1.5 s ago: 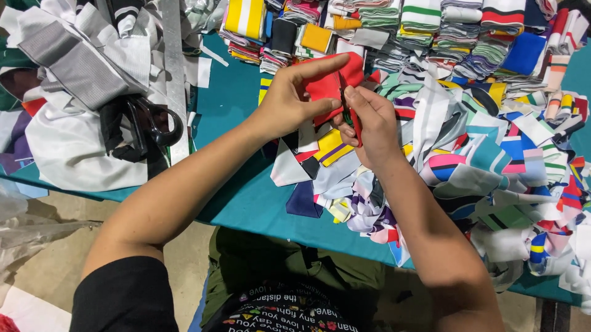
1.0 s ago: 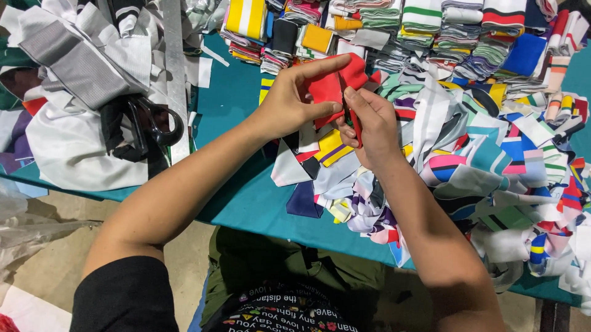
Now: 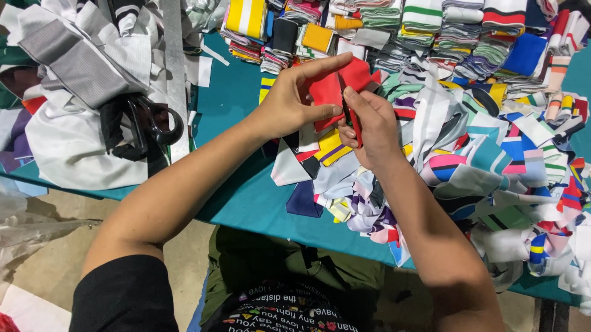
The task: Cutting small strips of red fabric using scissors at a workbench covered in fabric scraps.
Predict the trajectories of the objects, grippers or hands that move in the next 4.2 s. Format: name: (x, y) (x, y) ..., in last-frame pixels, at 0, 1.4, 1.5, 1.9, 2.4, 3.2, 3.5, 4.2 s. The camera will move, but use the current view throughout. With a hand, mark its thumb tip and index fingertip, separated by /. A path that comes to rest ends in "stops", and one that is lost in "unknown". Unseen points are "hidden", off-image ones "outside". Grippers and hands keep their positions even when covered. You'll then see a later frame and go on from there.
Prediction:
left hand: (342, 111)/(349, 57) (341, 111)/(350, 55) (341, 111)/(350, 55) (337, 93)/(350, 57) (332, 95)/(343, 56) (339, 107)/(350, 56) (340, 109)/(353, 56) (341, 114)/(355, 57)

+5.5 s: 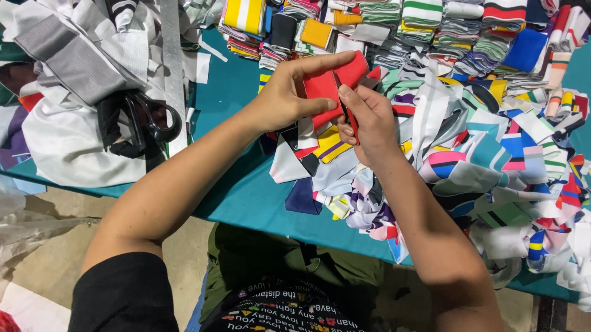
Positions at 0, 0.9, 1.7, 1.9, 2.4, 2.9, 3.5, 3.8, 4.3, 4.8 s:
red fabric strip: (328, 84) (329, 85) (329, 86) (325, 88) (322, 84) (327, 84) (329, 83) (329, 85) (330, 87) (316, 84)
left hand: (337, 102)/(350, 55) (336, 107)/(350, 49) (338, 108)/(350, 48) (335, 94)/(350, 56) (333, 94)/(344, 53) (338, 104)/(347, 54) (337, 105)/(349, 53) (338, 107)/(351, 55) (337, 111)/(352, 55) (317, 63)/(333, 50)
right hand: (342, 89)/(340, 105) (343, 88)/(337, 99) (344, 88)/(337, 99) (344, 88)/(336, 98) (341, 90)/(336, 103) (343, 88)/(340, 103) (344, 88)/(338, 101) (344, 87)/(341, 102) (343, 88)/(342, 106) (339, 90)/(328, 100)

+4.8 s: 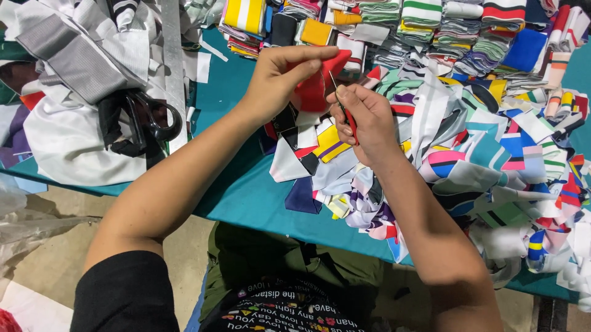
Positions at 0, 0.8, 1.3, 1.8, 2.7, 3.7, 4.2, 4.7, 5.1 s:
red fabric strip: (316, 83) (320, 76) (328, 79) (330, 80) (330, 78) (329, 81) (321, 85) (313, 80) (322, 97)
red-handled thread snips: (344, 108) (342, 107) (347, 103) (348, 102) (348, 101) (345, 99) (339, 98) (361, 112) (385, 34)
left hand: (317, 62)/(333, 49) (324, 79)/(337, 52) (337, 98)/(345, 49) (338, 101)/(345, 45) (339, 99)/(345, 43) (335, 80)/(350, 47) (320, 70)/(343, 57) (296, 64)/(323, 60) (312, 93)/(336, 106)
right hand: (339, 90)/(328, 99) (340, 89)/(336, 104) (345, 85)/(339, 99) (346, 84)/(340, 97) (345, 85)/(335, 93) (343, 81)/(342, 102) (339, 87)/(328, 99) (352, 113)/(367, 116) (375, 44)/(377, 45)

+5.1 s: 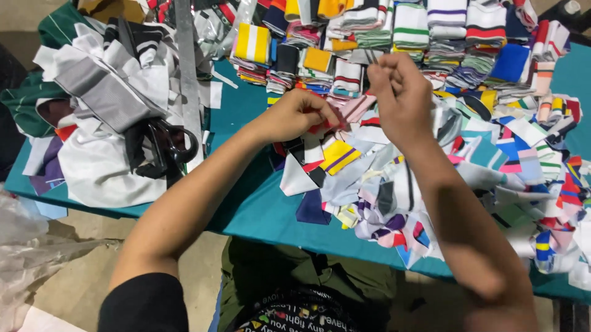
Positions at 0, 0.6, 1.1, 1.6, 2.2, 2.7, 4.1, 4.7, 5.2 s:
red fabric strip: (325, 120) (330, 114) (333, 133) (316, 148) (242, 108) (334, 150) (319, 110) (312, 117) (311, 104)
red-handled thread snips: (377, 65) (372, 72) (358, 85) (361, 84) (365, 83) (370, 85) (347, 114) (332, 126) (327, 131)
left hand: (315, 116)/(338, 127) (310, 115)/(328, 106) (315, 144)/(342, 139) (275, 133)/(284, 123) (212, 73)/(227, 64) (340, 102)/(362, 101) (320, 96)/(327, 78) (310, 94)/(328, 93) (316, 101)/(322, 81)
right hand: (369, 73)/(371, 73) (373, 74)/(370, 75) (349, 89)/(358, 84) (363, 125)/(377, 133) (364, 86)/(362, 92) (374, 78)/(369, 84) (347, 93)/(337, 97) (337, 108)/(322, 114) (331, 114)/(316, 119)

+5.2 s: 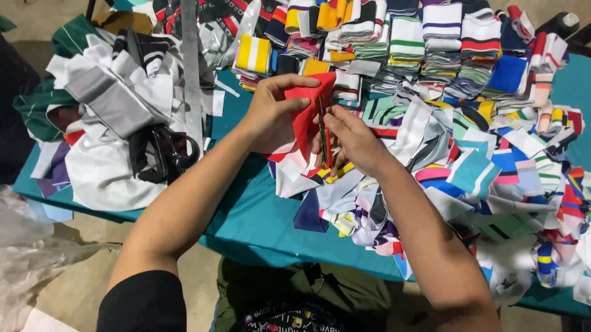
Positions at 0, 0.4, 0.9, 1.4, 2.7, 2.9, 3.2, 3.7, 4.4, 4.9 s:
left hand: (313, 104)/(320, 84) (316, 105)/(323, 81) (317, 113)/(327, 91) (321, 113)/(331, 84) (319, 107)/(325, 85) (319, 110)/(326, 90) (320, 109)/(326, 82) (322, 115)/(329, 84) (323, 120)/(332, 79) (324, 122)/(332, 77)
right hand: (327, 116)/(313, 122) (327, 121)/(309, 130) (325, 120)/(311, 130) (325, 119)/(311, 134) (322, 120)/(309, 130) (326, 118)/(311, 127) (324, 120)/(309, 131) (327, 117)/(312, 125) stops

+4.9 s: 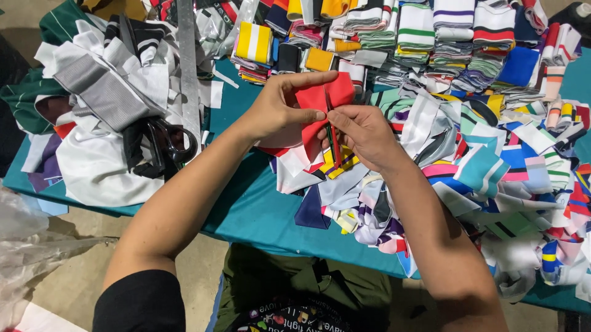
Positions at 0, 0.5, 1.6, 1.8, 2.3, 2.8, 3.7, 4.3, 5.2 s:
red-handled thread snips: (332, 131) (333, 130) (336, 128) (336, 122) (336, 124) (336, 126) (336, 114) (334, 114) (334, 119)
left hand: (330, 116)/(339, 70) (327, 117)/(338, 68) (323, 107)/(336, 69) (318, 91)/(333, 73) (322, 94)/(332, 75) (314, 88)/(332, 82) (331, 101)/(338, 75) (327, 96)/(332, 71) (322, 81)/(337, 67)
right hand: (331, 119)/(318, 116) (332, 118)/(320, 115) (333, 108)/(321, 116) (334, 99)/(325, 131) (336, 99)/(330, 132) (334, 106)/(317, 111) (340, 101)/(323, 124) stops

